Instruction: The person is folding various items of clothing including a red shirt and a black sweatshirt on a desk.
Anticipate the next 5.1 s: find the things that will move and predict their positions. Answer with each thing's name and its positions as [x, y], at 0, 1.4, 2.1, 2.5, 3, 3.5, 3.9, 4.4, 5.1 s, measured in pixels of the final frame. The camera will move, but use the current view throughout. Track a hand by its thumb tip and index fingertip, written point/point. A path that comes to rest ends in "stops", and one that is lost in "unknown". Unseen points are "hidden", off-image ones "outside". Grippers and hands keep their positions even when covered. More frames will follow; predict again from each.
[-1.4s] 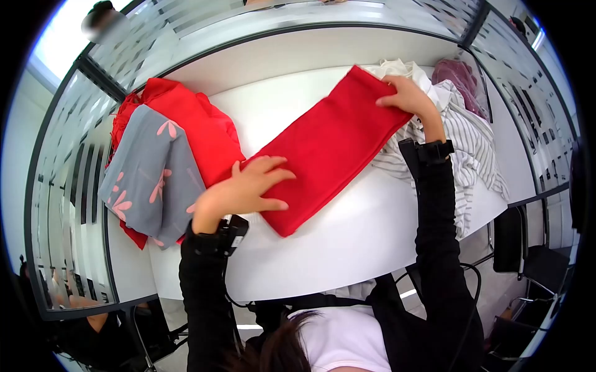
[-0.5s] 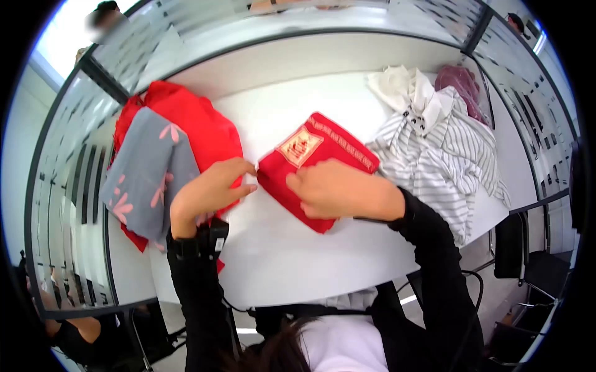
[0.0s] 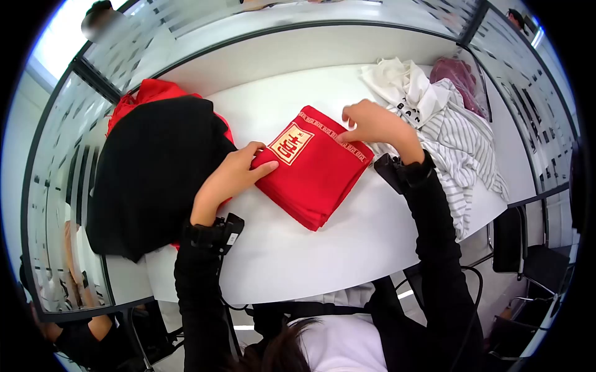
red shirt with gold print: [313, 167] hidden [89, 235] stops
black shirt with colorful doodles: [156, 172] [156, 172] [156, 172] [185, 163] [325, 137] [318, 145] [319, 150] [309, 144] [311, 142]
right hand: [338, 138]/[347, 123] [320, 183]/[310, 178] [300, 168]/[298, 176] [333, 153]/[325, 159] [367, 127]/[359, 120] [352, 140]/[351, 126] [351, 139]/[349, 129] [373, 116]/[363, 113] [365, 130]/[367, 107]

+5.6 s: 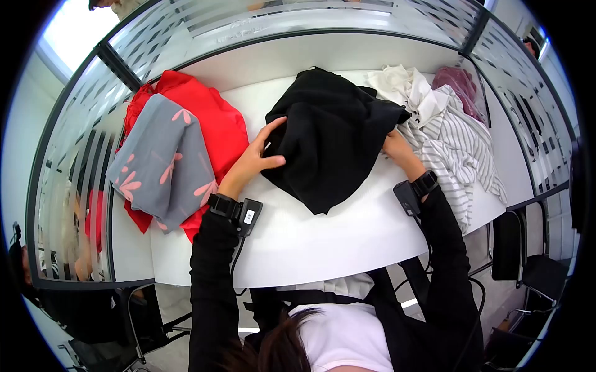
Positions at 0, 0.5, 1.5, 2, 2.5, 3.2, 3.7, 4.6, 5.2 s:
black shirt with colorful doodles: [331, 138] [329, 139] [338, 145] [311, 140] [313, 148] [312, 171] [276, 144] [290, 145] [306, 160]
left hand: [286, 161]/[285, 120] [281, 140]/[275, 136] [292, 156]/[291, 164] [274, 150]/[281, 130] [255, 115]/[253, 107] [288, 193]/[282, 146] [169, 112]/[157, 103] [141, 113]/[132, 108] [217, 104]/[224, 100]
right hand: [371, 132]/[367, 126] [373, 124]/[374, 115] [368, 131]/[364, 124] [297, 164]/[284, 144] [318, 129]/[312, 107] [361, 99]/[357, 94] [355, 97]/[361, 83] [385, 76]/[394, 74] [348, 110]/[349, 77]

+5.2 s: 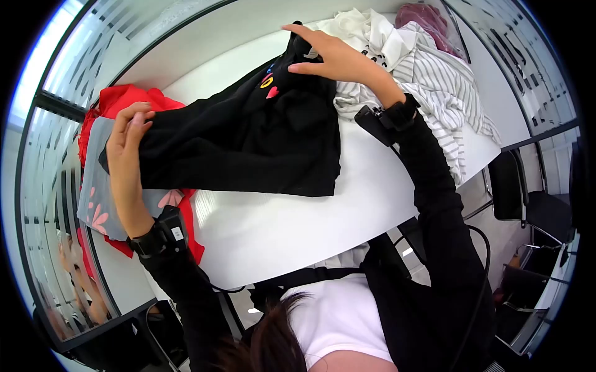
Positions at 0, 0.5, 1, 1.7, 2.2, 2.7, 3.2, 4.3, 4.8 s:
black shirt with colorful doodles: [256, 139] [252, 136] [242, 116] [226, 135] [214, 136] [199, 137] [185, 46] [191, 57] [217, 62]
left hand: [139, 114]/[147, 106] [223, 124]/[226, 102] [228, 146]/[226, 128] [218, 150]/[192, 146] [123, 138]/[119, 134] [96, 125]/[94, 119] unknown
right hand: [292, 69]/[287, 32] [279, 89]/[262, 71] [283, 180]/[263, 173] [271, 150]/[237, 136] [314, 52]/[301, 40] [291, 66]/[298, 49] unknown

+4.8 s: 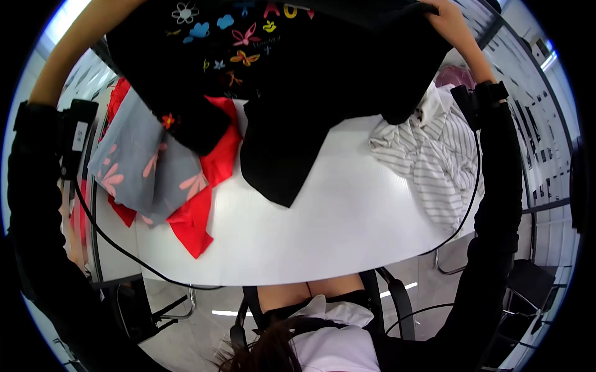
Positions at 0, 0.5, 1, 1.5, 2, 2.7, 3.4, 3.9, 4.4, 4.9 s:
black shirt with colorful doodles: [293, 74] [384, 128] [407, 152] [396, 160] [383, 164] [365, 169] [362, 164] [370, 170] [372, 153] [359, 140]
left hand: outside outside [441, 54]/[436, 36] [390, 61]/[381, 41] [340, 75]/[332, 58] [322, 98]/[314, 80] [309, 84]/[307, 71] [323, 93]/[319, 83] [272, 72]/[275, 64] [210, 52]/[217, 42]
right hand: [426, 14]/[422, 10] [502, 88]/[500, 78] [507, 119]/[503, 106] [499, 119]/[497, 108] [484, 116]/[480, 104] [466, 128]/[461, 114] [453, 146]/[448, 135] [451, 160]/[446, 150] [472, 121]/[468, 109] [475, 93]/[471, 79]

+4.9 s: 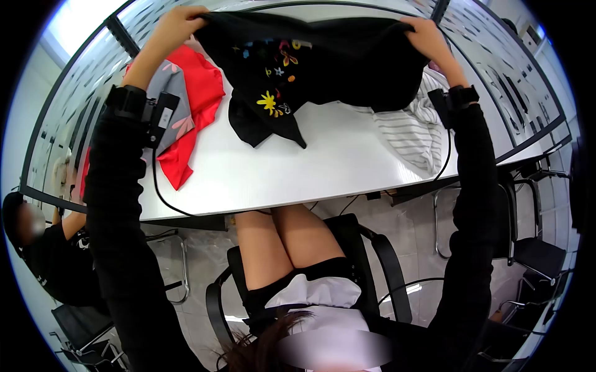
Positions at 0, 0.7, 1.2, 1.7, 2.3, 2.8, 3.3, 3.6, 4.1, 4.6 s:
black shirt with colorful doodles: [303, 70] [292, 95] [286, 111] [277, 101] [278, 113] [281, 105] [278, 114] [273, 105] [266, 106] [266, 106]

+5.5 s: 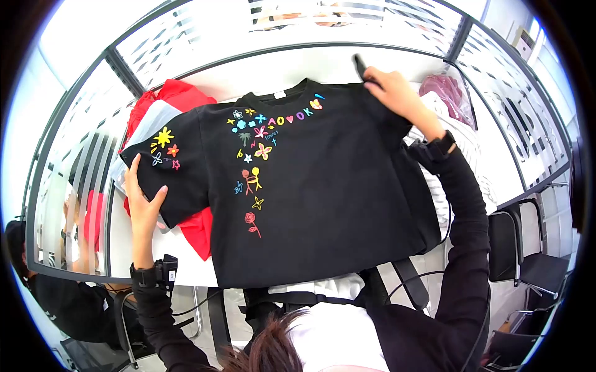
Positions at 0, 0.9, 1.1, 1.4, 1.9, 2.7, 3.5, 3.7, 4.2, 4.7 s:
black shirt with colorful doodles: [305, 186] [311, 183] [312, 181] [311, 179] [310, 182] [307, 153] [300, 131] [296, 126] [299, 166] [306, 185]
left hand: [163, 190]/[140, 156] [286, 172]/[288, 130] [291, 178]/[295, 137] [246, 124]/[243, 104] [239, 120]/[227, 97] [211, 52]/[200, 42] [180, 10]/[177, 11] [185, 26]/[181, 20] [226, 249]/[217, 239] [231, 235]/[232, 227]
right hand: [369, 84]/[368, 76] [367, 116]/[362, 118] [366, 117]/[361, 120] [367, 113]/[362, 112] [348, 103]/[340, 78] [350, 21]/[353, 9] outside outside [412, 183]/[414, 172] [407, 178]/[398, 169]

